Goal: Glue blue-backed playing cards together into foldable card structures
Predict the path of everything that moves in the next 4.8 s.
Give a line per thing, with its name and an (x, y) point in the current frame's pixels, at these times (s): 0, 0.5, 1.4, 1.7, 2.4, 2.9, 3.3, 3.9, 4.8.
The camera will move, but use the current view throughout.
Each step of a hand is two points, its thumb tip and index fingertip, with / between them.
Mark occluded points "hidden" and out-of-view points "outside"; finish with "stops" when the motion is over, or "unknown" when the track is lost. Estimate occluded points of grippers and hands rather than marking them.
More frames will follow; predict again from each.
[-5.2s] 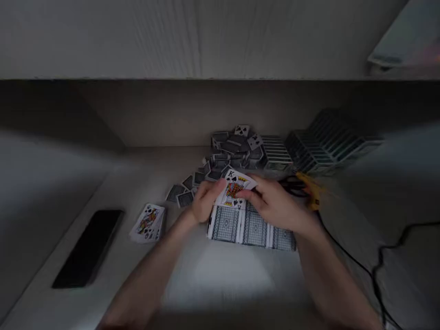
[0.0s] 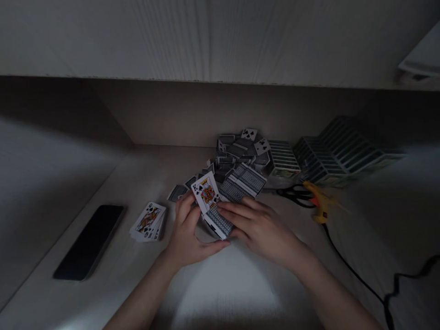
box structure of blue-backed playing cards: (235, 195) (235, 196) (235, 197) (234, 197) (233, 199) (232, 196) (227, 200) (222, 205) (224, 202)
king of spades playing card: (207, 192) (210, 193) (224, 212) (223, 217) (221, 221) (224, 218) (231, 222) (227, 227) (227, 226)
left hand: (228, 241)/(211, 202) (225, 234)/(215, 206) (224, 235)/(222, 210) (223, 237)/(222, 211) (195, 208)/(202, 201) (224, 207)/(225, 205) (228, 217)/(228, 211) (223, 227)/(229, 217) (226, 214)/(230, 212)
right hand: (231, 229)/(217, 212) (231, 229)/(217, 212) (227, 228)/(228, 232) (233, 223)/(241, 227) (238, 228)/(228, 222) (242, 217)/(240, 213) (243, 219)/(248, 225) (238, 216)/(240, 229) (242, 215)/(242, 232)

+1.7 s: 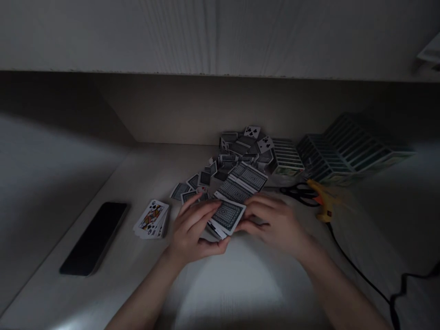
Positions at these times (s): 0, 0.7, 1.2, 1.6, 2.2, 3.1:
box structure of blue-backed playing cards: (237, 194) (236, 197) (235, 194) (230, 197) (226, 203) (227, 200)
king of spades playing card: (227, 214) (224, 219) (227, 216) (234, 220) (231, 225) (231, 224)
left hand: (226, 235)/(226, 209) (199, 206)/(205, 198) (227, 205)/(228, 203) (231, 215)/(231, 209) (226, 225)/(232, 215) (230, 212)/(233, 209)
right hand: (237, 221)/(245, 225) (242, 226)/(231, 220) (245, 215)/(243, 211) (247, 216)/(251, 223) (242, 214)/(243, 227) (246, 213)/(245, 230)

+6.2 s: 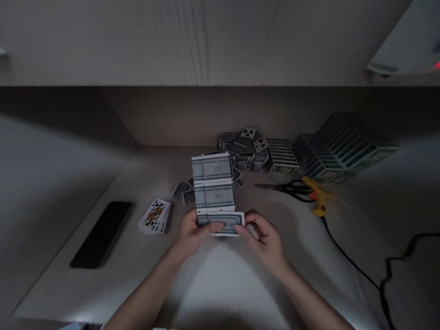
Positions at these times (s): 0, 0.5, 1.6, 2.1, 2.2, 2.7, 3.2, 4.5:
box structure of blue-backed playing cards: (215, 193) (222, 197) (217, 203) (230, 209) (234, 208) (238, 205) (247, 201) (250, 204)
king of spades playing card: (221, 223) (226, 225) (225, 230) (230, 249) (228, 243) (211, 228) hidden (222, 219)
right hand: (239, 228)/(242, 229) (243, 219)/(246, 226) (249, 205)/(242, 212) (253, 210)/(240, 205) (255, 209)/(243, 203) (249, 220)/(239, 207) (252, 208)/(251, 194) (257, 204)/(254, 194)

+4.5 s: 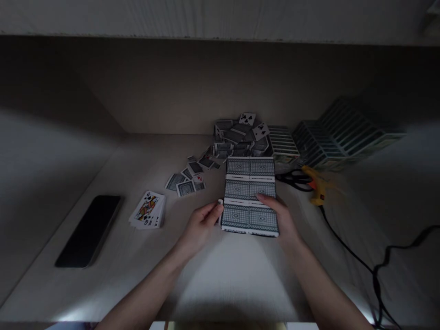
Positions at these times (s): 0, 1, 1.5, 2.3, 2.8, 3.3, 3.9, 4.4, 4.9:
left hand: (226, 206)/(232, 204) (226, 214)/(226, 205) (225, 217)/(220, 207) (227, 217)/(224, 206) (222, 219)/(224, 210) (218, 215)/(223, 209) (216, 215)/(222, 219) (221, 218)/(218, 237) (226, 216)/(223, 229)
right hand: (258, 195)/(254, 185) (258, 195)/(253, 185) (257, 195)/(252, 185) (258, 196)/(254, 182) (258, 199)/(263, 180) (259, 199)/(264, 179) (257, 201)/(261, 182) (260, 196)/(265, 177) (260, 196)/(263, 178)

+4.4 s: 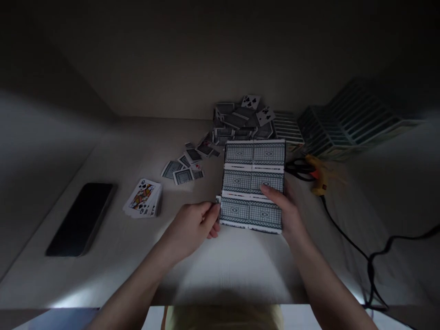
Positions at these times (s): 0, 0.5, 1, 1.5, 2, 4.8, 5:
box structure of blue-backed playing cards: (252, 185) (254, 185) (253, 186) (252, 186) (254, 184) (262, 179) (253, 179)
left hand: (220, 208)/(217, 227) (226, 206)/(223, 219) (224, 209)/(221, 225) (219, 215)/(218, 231) (218, 209)/(213, 225) (230, 222)/(223, 197) (231, 214)/(223, 197)
right hand: (264, 186)/(268, 166) (264, 185)/(266, 167) (263, 187)/(263, 170) (262, 188)/(264, 168) (265, 185)/(264, 168) (271, 195)/(267, 176) (265, 189)/(265, 167)

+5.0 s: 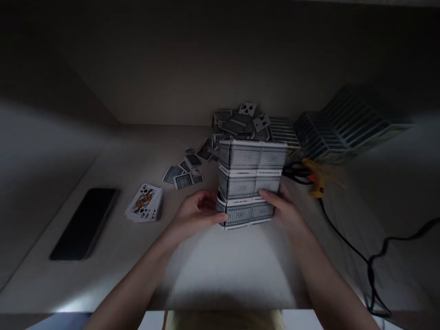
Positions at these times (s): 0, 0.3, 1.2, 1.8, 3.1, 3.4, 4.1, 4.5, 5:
box structure of blue-backed playing cards: (250, 182) (244, 180) (242, 183) (236, 182) (237, 179) (237, 180) (240, 188) (240, 184) (240, 184)
king of spades playing card: (221, 209) (220, 205) (221, 207) (214, 207) (210, 202) (211, 203) (214, 202) stops
yellow hot glue gun: (316, 176) (316, 176) (316, 176) (316, 176) (337, 162) (298, 167) (271, 172) (268, 180) (256, 182)
left hand: (229, 217)/(222, 200) (226, 206)/(223, 202) (226, 206)/(224, 193) (223, 208)/(214, 187) (221, 202)/(217, 186) (223, 202)/(219, 186) (223, 202)/(221, 187) (227, 205)/(221, 186) (226, 204)/(213, 179)
right hand: (262, 192)/(262, 171) (259, 184)/(257, 169) (260, 185)/(257, 169) (262, 180)/(257, 173) (314, 171)/(312, 167) (273, 178)/(282, 182) (262, 187)/(259, 180) (260, 193)/(258, 190) (246, 199)/(256, 199)

